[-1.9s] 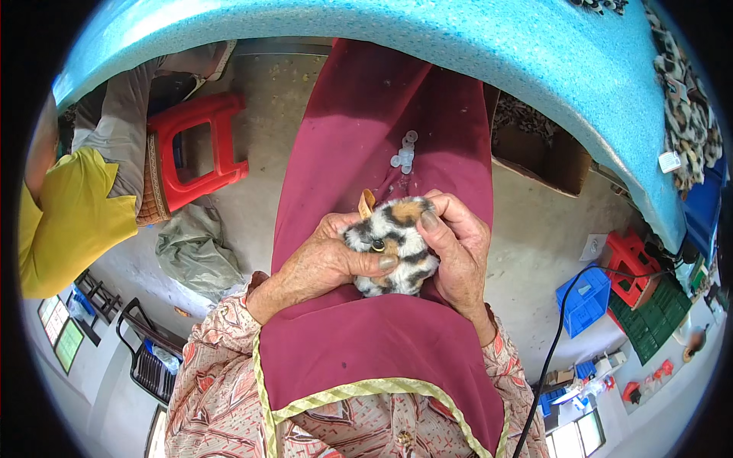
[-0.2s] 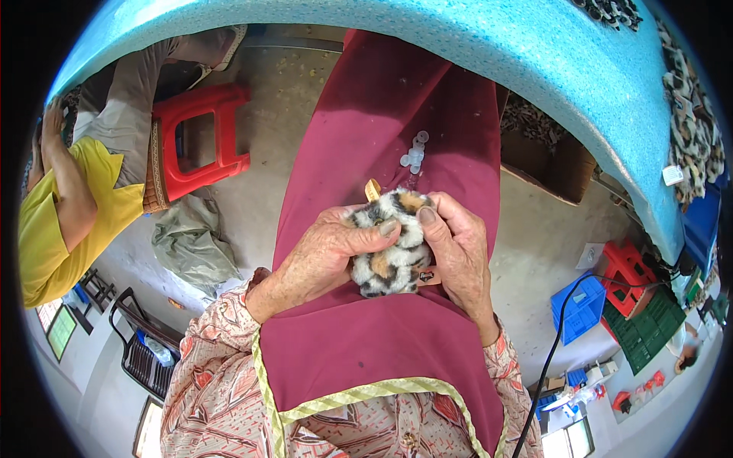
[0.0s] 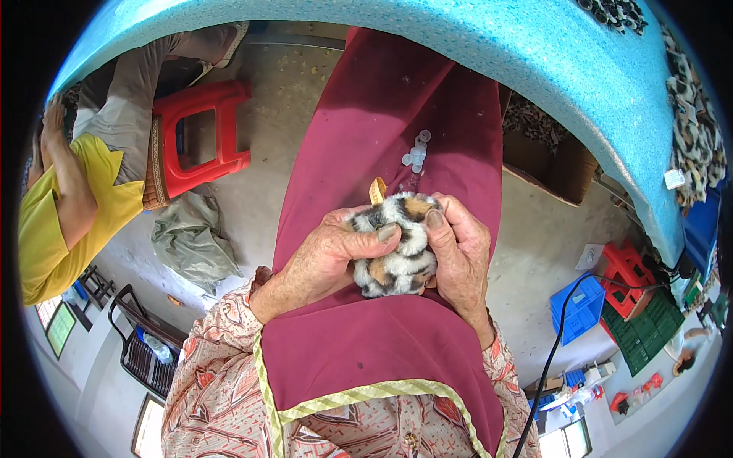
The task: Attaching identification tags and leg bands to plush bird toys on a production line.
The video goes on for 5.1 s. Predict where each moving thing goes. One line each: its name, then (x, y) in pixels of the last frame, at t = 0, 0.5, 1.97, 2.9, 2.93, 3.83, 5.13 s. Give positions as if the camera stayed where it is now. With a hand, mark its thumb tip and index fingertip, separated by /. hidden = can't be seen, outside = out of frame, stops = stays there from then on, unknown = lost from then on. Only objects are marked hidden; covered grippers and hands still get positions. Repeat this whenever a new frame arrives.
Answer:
leopard-print plush toy: (394, 244) (394, 244) (373, 201) (380, 200) (380, 200) (380, 191) (391, 202)
black plastic toy eye with white ring: hidden hidden (602, 51) (612, 62) (609, 62) (691, 141) (413, 222)
left hand: (395, 228)/(414, 217) (400, 246)/(415, 219) (373, 195)/(386, 170) (381, 195)/(396, 168) (382, 195)/(397, 167) (381, 184)/(394, 164) (398, 231)/(407, 192)

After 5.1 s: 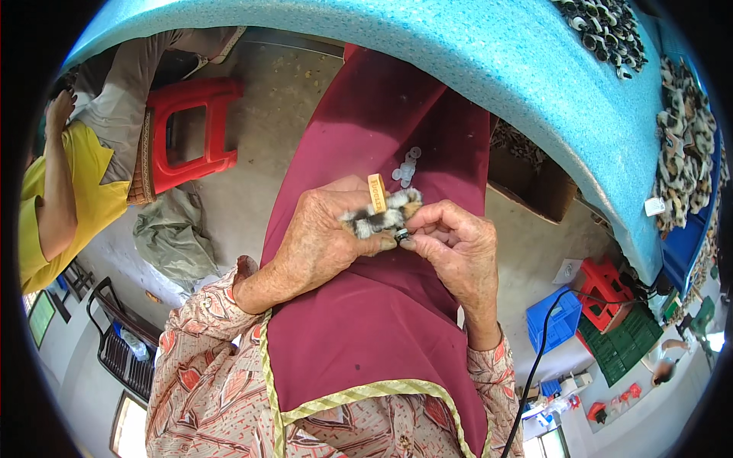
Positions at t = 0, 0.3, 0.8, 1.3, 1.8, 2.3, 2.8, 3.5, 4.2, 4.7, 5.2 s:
leopard-print plush toy: (383, 215) (389, 222) (378, 222) (377, 217) (370, 232) (377, 236) (355, 273) (366, 270) (356, 275) (362, 266) (361, 263)
left hand: (388, 244)/(399, 206) (391, 254)/(393, 218) (390, 246)/(379, 225) (384, 240)/(389, 225) (375, 245)/(382, 226) (380, 238)/(375, 221) (359, 259)/(360, 254) (362, 255)/(371, 251) (341, 290)/(349, 269) (354, 270)/(361, 259) (353, 256)/(363, 252)
right hand: (409, 239)/(411, 223) (412, 239)/(416, 231) (397, 238)/(394, 232) (399, 231)/(393, 225) (382, 226)/(377, 213) (391, 222)/(390, 212) (380, 267)/(394, 262) (432, 164)/(427, 151) (423, 158)/(420, 151) (372, 225)/(363, 208) (380, 238)/(373, 220)

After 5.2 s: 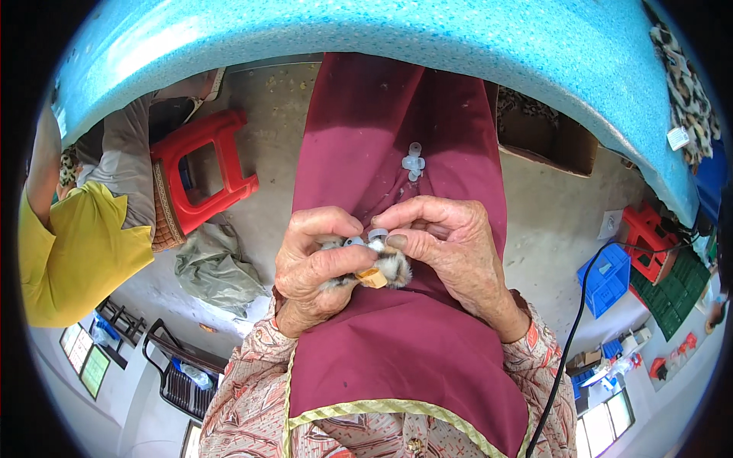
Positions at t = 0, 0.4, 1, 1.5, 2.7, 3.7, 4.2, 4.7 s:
leopard-print plush toy: (377, 264) (373, 260) (379, 252) (378, 240) (411, 239) (403, 235) (345, 226) (375, 234)
left hand: (370, 258)/(374, 254) (370, 247)/(369, 230) (392, 249)/(377, 224) (379, 231)/(388, 210) (391, 228)/(407, 215) (377, 245)/(404, 211) (340, 192)/(374, 176) (360, 228)/(384, 179)
right hand: (390, 236)/(380, 219) (390, 235)/(380, 220) (398, 261)/(406, 237) (402, 227)/(419, 215) (406, 206)/(403, 200) (415, 194)/(419, 191) (409, 189)/(395, 181) (395, 190)/(390, 176)

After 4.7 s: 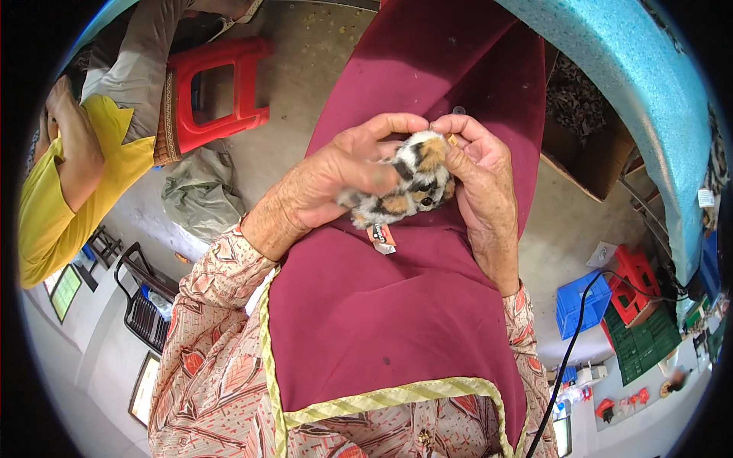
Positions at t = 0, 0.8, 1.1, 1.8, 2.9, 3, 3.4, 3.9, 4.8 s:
leopard-print plush toy: (403, 182) (418, 180) (404, 182) (415, 168) (421, 181) (420, 181) (433, 167) (440, 163) (415, 190)
left hand: (399, 167)/(425, 130) (421, 146)/(439, 134) (397, 163)/(413, 132) (413, 145)/(428, 124) (430, 152)/(438, 134) (430, 153)/(435, 133) (442, 154)/(443, 126) (450, 172)/(457, 138) (410, 201)/(437, 167)
right hand: (437, 142)/(434, 128) (449, 127)/(444, 117) (447, 152)/(455, 127) unknown

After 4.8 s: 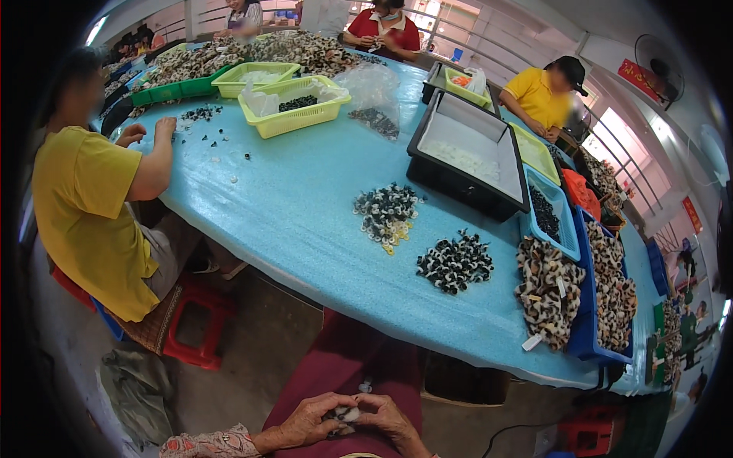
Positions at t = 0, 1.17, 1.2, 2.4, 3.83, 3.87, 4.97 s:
leopard-print plush toy: (345, 418) (324, 434) (327, 433) (334, 429) (334, 428) (334, 428) (339, 416)
left hand: (342, 423)/(355, 402) (310, 431)/(319, 428) (313, 431)/(322, 428) (317, 425)/(330, 422) (319, 424)/(328, 420) (319, 424)/(329, 419) (338, 417)/(338, 405)
right hand: (352, 418)/(345, 405) (353, 420)/(354, 416) (362, 409)/(362, 405) (340, 413)/(334, 408) (342, 416)/(336, 412) (343, 415)/(336, 411) (340, 412)/(344, 408)

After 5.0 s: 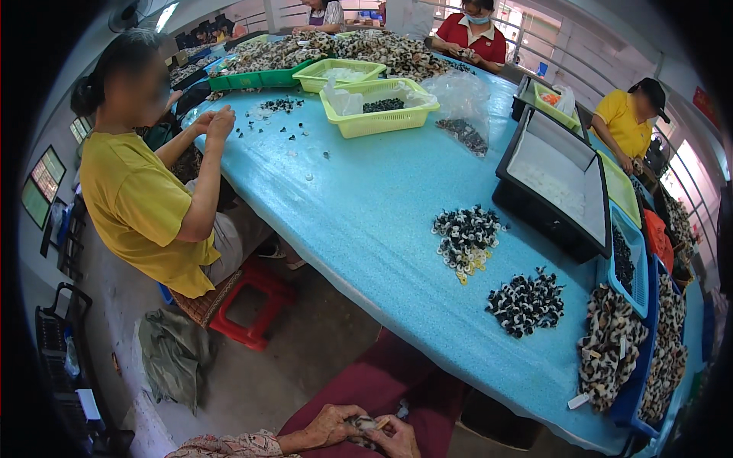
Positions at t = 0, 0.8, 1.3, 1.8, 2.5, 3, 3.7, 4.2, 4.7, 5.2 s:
leopard-print plush toy: hidden hidden hidden hidden hidden (608, 320) (600, 343) (461, 396) (428, 409) (425, 403)
left hand: (364, 433)/(368, 421) (368, 430)/(369, 419) (353, 422)/(356, 414) (360, 446)/(376, 441) (395, 437)/(401, 435) (390, 418)/(394, 415) (430, 425)/(444, 401) (452, 373)/(466, 364) (428, 394)/(432, 393) (392, 438)/(398, 366)
right hand: (368, 428)/(373, 425) (376, 424)/(370, 423) (367, 424)/(364, 417) (389, 434)/(386, 429) (648, 390)/(650, 384) (611, 314)/(625, 305) (630, 354)/(624, 329) (494, 407)/(489, 401) (451, 415)/(451, 406) (448, 416)/(446, 406)

